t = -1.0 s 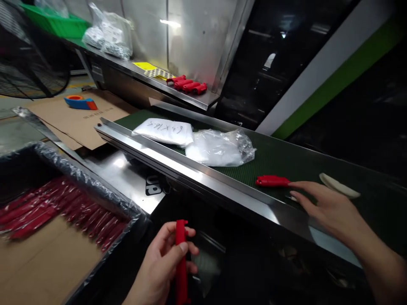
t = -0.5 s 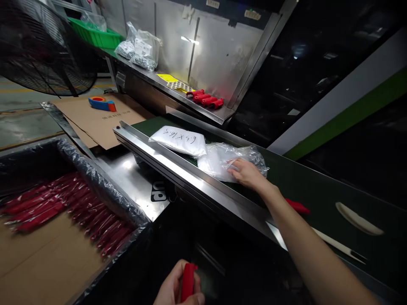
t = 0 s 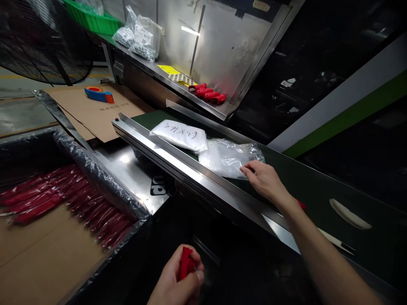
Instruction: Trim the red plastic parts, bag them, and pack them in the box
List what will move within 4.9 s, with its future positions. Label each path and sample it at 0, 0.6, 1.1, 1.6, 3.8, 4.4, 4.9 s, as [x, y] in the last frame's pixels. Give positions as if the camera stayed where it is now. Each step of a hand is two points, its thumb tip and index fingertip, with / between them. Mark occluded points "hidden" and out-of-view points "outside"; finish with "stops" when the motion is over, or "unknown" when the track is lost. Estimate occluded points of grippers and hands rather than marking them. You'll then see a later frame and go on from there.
red plastic handle part: [186, 264] [198, 300] [212, 271] [242, 281] [83, 231] [62, 226] [42, 221]
small clear plastic bag: [242, 169] [227, 279] [231, 259] [224, 248] [83, 231] [62, 226] [42, 221]
left hand: [209, 270]/[199, 263] [233, 287]/[217, 272] [230, 294]/[227, 251] [213, 259]/[210, 240] [78, 234]/[83, 237] unknown
right hand: [240, 169]/[243, 175] [241, 294]/outside outside/[235, 281] outside unknown

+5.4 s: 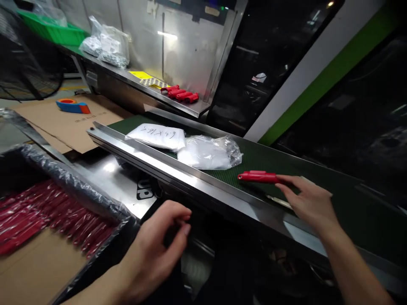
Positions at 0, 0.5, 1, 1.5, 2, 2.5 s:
red plastic handle part: [259, 177] [177, 222] [167, 251] [163, 248] [187, 253] [191, 274]
small clear plastic bag: hidden hidden hidden [217, 161] [204, 231] [210, 268]
left hand: [187, 224]/[192, 213] [181, 227]/[189, 216] [174, 257]/[173, 251] [170, 250]/[171, 246] [211, 236]/[200, 228] [218, 260]/[208, 246]
right hand: [277, 182]/[275, 176] [218, 182]/[214, 177] unknown

